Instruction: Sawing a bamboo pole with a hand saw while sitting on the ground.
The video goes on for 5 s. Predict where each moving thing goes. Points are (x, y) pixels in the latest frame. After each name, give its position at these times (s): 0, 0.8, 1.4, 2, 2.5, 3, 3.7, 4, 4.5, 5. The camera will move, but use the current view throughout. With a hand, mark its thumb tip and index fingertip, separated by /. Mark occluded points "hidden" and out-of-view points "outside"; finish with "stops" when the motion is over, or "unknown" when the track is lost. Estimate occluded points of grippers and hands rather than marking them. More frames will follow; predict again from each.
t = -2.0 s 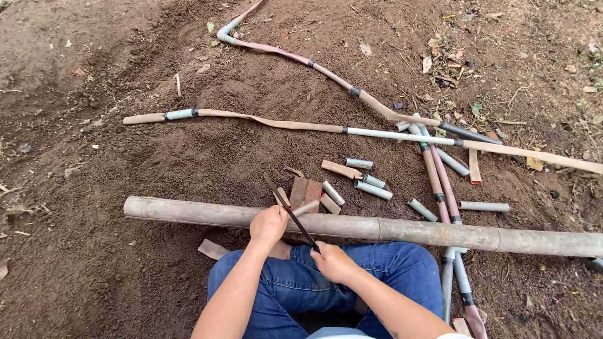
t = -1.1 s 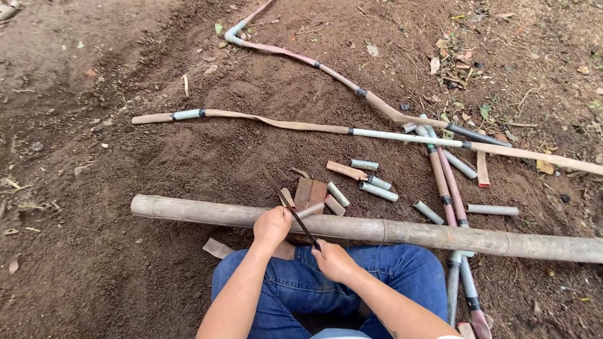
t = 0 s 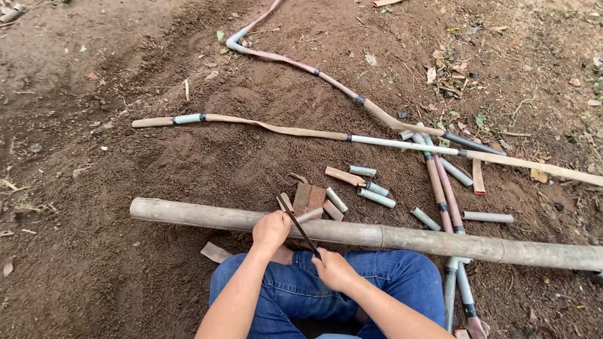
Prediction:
short pale gray pipe: (302, 218) (302, 216) (301, 218) (302, 217) (301, 216) (302, 217) (303, 216) (303, 219) (301, 221) (298, 229)
left hand: (283, 215)/(282, 226) (283, 215)/(281, 225) (284, 217)/(281, 227) (284, 216)/(282, 226) (283, 215)/(281, 226) (284, 216)/(281, 226) (284, 214)/(282, 226) (284, 217)/(283, 228) (282, 222)/(279, 232) (281, 227)/(274, 238)
right hand: (315, 260)/(315, 262) (316, 262)/(318, 267) (310, 256)/(312, 259) (308, 255)/(309, 259) (312, 264)/(314, 270) (317, 268)/(318, 276) (317, 268)/(321, 275) (312, 263)/(315, 270) (306, 258)/(306, 257) (300, 262)/(302, 272)

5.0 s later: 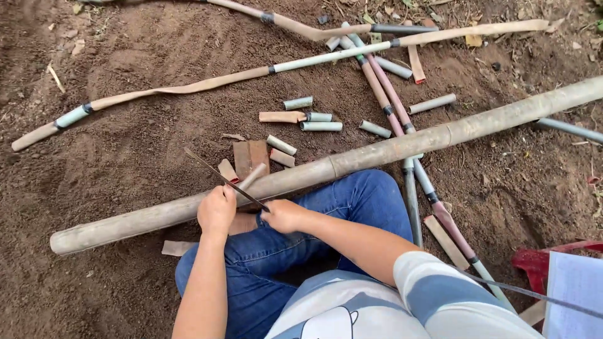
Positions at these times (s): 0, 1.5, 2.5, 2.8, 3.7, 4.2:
thin dark hand saw: (233, 186) (206, 175) (213, 177) (213, 177) (229, 178) (236, 186)
short pale gray pipe: (246, 182) (211, 161) (224, 172) (223, 170) (237, 171) (245, 173)
left hand: (226, 188)/(225, 202) (188, 172)/(189, 180) (200, 177)/(207, 188) (201, 177)/(207, 188) (215, 181)/(221, 192) (225, 184)/(227, 192)
right hand: (262, 213)/(269, 220) (251, 208)/(230, 184) (270, 206)/(249, 188) (272, 204)/(251, 187) (271, 194)/(250, 179) (272, 202)/(254, 188)

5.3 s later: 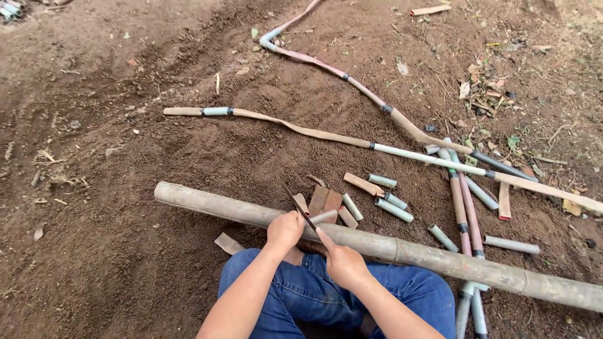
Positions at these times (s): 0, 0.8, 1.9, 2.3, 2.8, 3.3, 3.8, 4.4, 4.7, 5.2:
right hand: (328, 253)/(321, 230) (335, 270)/(328, 241) (332, 264)/(325, 236) (326, 250)/(319, 227) (331, 256)/(323, 233) (330, 256)/(322, 230) (332, 260)/(325, 234) (330, 255)/(323, 230) (338, 270)/(332, 241) (336, 269)/(331, 241)

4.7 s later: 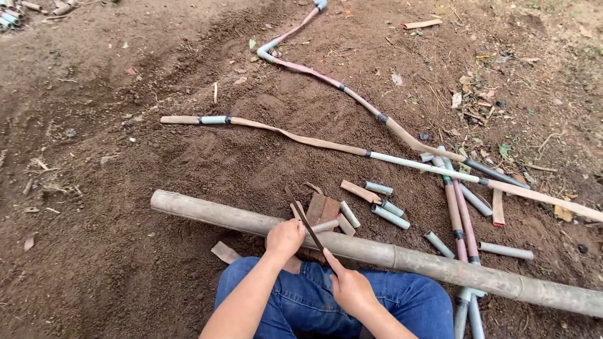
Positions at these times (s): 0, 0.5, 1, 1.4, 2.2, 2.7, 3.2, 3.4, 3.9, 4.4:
right hand: (335, 278)/(329, 249) (333, 278)/(328, 249) (330, 270)/(325, 243) (324, 260)/(317, 235) (332, 276)/(326, 247) (325, 273)/(322, 243) (325, 268)/(321, 239) (331, 285)/(328, 252) (329, 287)/(329, 253) (324, 280)/(325, 245)

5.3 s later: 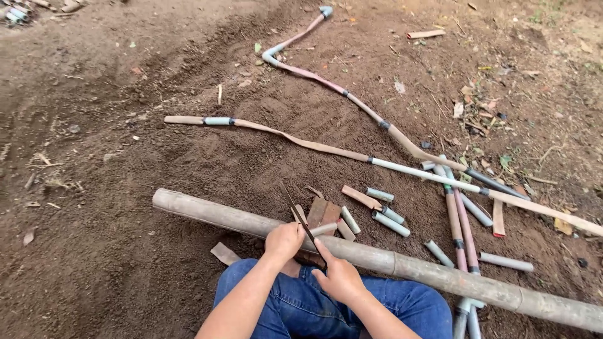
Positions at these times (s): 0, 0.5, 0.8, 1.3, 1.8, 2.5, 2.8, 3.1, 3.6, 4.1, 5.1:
thin dark hand saw: (305, 227) (308, 233) (312, 236) (312, 234) (309, 231) (313, 237) (307, 228) (313, 236) (313, 238) (309, 232) (307, 229)
right hand: (317, 274)/(319, 239) (317, 278)/(321, 245) (323, 290)/(327, 253) (320, 284)/(325, 247) (319, 276)/(322, 243) (325, 290)/(328, 254) (317, 274)/(319, 241) (325, 291)/(330, 257) (325, 292)/(329, 257) (321, 283)/(325, 250) (318, 272)/(319, 245)

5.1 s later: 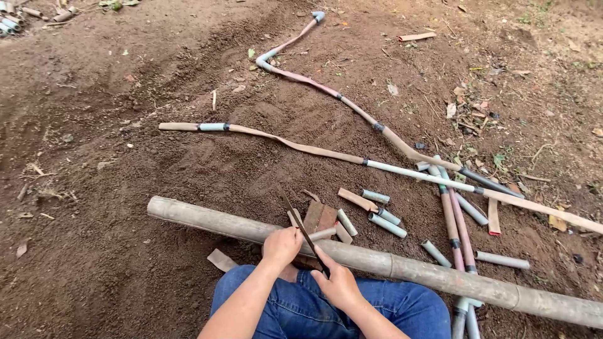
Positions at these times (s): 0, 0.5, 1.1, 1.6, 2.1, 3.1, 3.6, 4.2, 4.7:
thin dark hand saw: (304, 233) (305, 234) (306, 233) (309, 240) (312, 245) (312, 240) stops
right hand: (316, 276)/(316, 248) (324, 263)/(318, 248) (325, 269)/(321, 253) (328, 284)/(325, 260) (332, 283)/(326, 269) (332, 273)/(326, 262) (330, 270)/(324, 258) (330, 276)/(325, 264) (326, 270)/(320, 261)

